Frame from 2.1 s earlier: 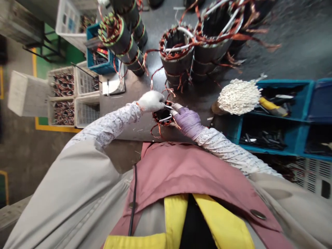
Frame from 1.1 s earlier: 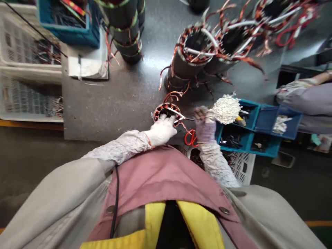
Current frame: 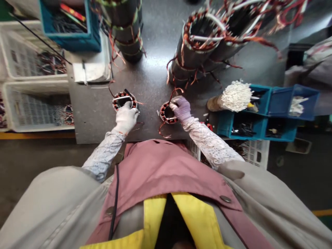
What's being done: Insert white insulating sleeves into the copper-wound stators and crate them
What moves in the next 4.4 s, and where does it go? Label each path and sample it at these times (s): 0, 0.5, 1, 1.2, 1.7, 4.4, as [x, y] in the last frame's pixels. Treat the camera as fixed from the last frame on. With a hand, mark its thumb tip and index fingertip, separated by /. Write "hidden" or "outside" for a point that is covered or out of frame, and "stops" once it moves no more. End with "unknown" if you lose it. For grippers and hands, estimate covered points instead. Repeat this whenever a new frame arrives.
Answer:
copper-wound stator: [124, 104] [118, 101] stops
copper-wound stator: [201, 37] [201, 37] [201, 37] [201, 37] [201, 37] [175, 80]
left hand: [139, 113]/[139, 113] [171, 107]/[173, 105] [168, 112]/[173, 107] [165, 119]/[170, 112] [164, 119]/[170, 110] [188, 105]/[178, 105]
right hand: [170, 102]/[168, 103] [183, 117]/[178, 113] [173, 122]/[169, 116] [173, 121]/[169, 116] [170, 121]/[167, 119] [177, 117]/[175, 117]

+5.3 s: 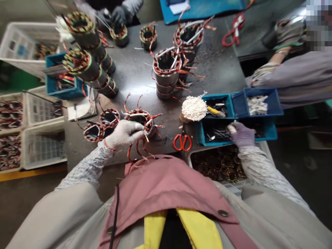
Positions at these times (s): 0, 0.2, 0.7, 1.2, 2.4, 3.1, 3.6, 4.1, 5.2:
copper-wound stator: [139, 124] [141, 123] [148, 123] [149, 121] [139, 119] [143, 124] [140, 124] [133, 123] [134, 125]
right hand: [224, 124]/[224, 128] [207, 127]/[206, 128] [159, 117]/[166, 117] [159, 118]/[159, 122] [217, 124]/[214, 133] [161, 133]/[164, 131] [160, 132]/[160, 129] [159, 129]/[156, 131] [236, 125]/[236, 122]

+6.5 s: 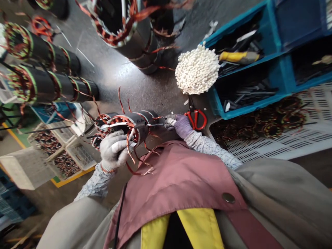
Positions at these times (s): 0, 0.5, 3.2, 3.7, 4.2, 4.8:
copper-wound stator: [123, 131] [121, 131] [128, 133] [99, 106] [113, 108] [113, 107]
left hand: [130, 147]/[132, 145] [127, 149]/[130, 147] [143, 147]/[141, 139] [95, 101]/[105, 100] [123, 114]/[126, 112] [145, 125]/[144, 127]
right hand: [161, 118]/[164, 118] [159, 121]/[155, 119] [110, 129]/[113, 123] [143, 121]/[142, 116] [134, 119]/[136, 119] [151, 132]/[145, 122]

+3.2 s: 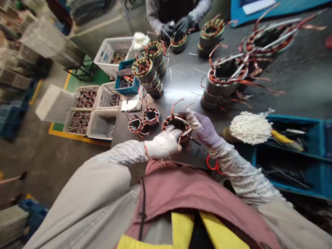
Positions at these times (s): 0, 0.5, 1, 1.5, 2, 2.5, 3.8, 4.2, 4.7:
copper-wound stator: [176, 129] [169, 101] [166, 108] stops
copper-wound stator: [181, 132] [181, 132] [179, 133] [178, 132] [181, 132] [180, 130] [181, 131] [180, 130] [174, 125]
left hand: [178, 146]/[178, 140] [174, 97]/[174, 100] [170, 116]/[170, 117] [183, 134]/[181, 134] [176, 130]/[176, 130] [177, 129]/[179, 129] [179, 137]/[175, 138] [180, 143]/[180, 140] [176, 137]/[177, 137]
right hand: [182, 117]/[176, 115] [196, 129]/[194, 125] [178, 125]/[178, 126] [181, 142]/[182, 132] [181, 136]/[179, 136] [180, 137]/[183, 136] [181, 141]/[179, 132] [204, 127]/[197, 122] [207, 113]/[201, 114]

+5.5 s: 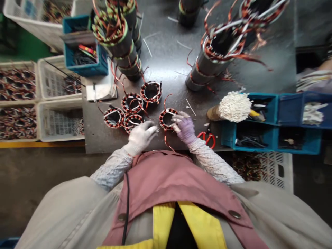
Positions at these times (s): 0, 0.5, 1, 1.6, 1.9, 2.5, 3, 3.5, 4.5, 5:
copper-wound stator: [169, 120] [167, 120] [170, 118] [169, 123] [168, 123] [158, 124] stops
left hand: [156, 133]/[157, 129] [178, 135]/[173, 135] [164, 124]/[158, 128] [164, 118]/[170, 112] [179, 111]/[174, 116] [157, 120]/[158, 115] [223, 147]/[204, 148] [235, 142]/[222, 144] [192, 141]/[184, 136] [180, 142]/[175, 137]
right hand: [170, 125]/[169, 123] [171, 125]/[169, 121] [163, 112]/[166, 113] [176, 122]/[176, 117] [173, 124]/[172, 118] [152, 104]/[151, 109] [204, 145]/[199, 138] outside [244, 106]/[243, 109] [252, 90]/[254, 97]

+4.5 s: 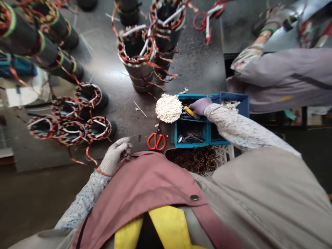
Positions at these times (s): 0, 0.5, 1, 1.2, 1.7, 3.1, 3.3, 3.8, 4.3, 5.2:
black and green marker pen: hidden hidden [176, 133] [129, 141] [87, 128] [66, 96] [77, 100] [71, 104] [72, 134] [42, 122]
left hand: [129, 144]/[128, 140] [118, 147]/[119, 142] [143, 156]/[146, 140] [126, 156]/[131, 140] [69, 167]/[83, 168] [43, 164]/[58, 159] [46, 168]/[57, 163] [47, 168]/[55, 165] [48, 168]/[55, 164] [39, 173]/[53, 167]
right hand: [184, 105]/[184, 107] [186, 90]/[189, 97] [154, 140]/[159, 136] [112, 148]/[124, 144] [78, 122]/[92, 125] [65, 101]/[69, 101] [76, 106]/[79, 104] [71, 107]/[73, 106] [69, 139]/[76, 137] [42, 128]/[48, 125]

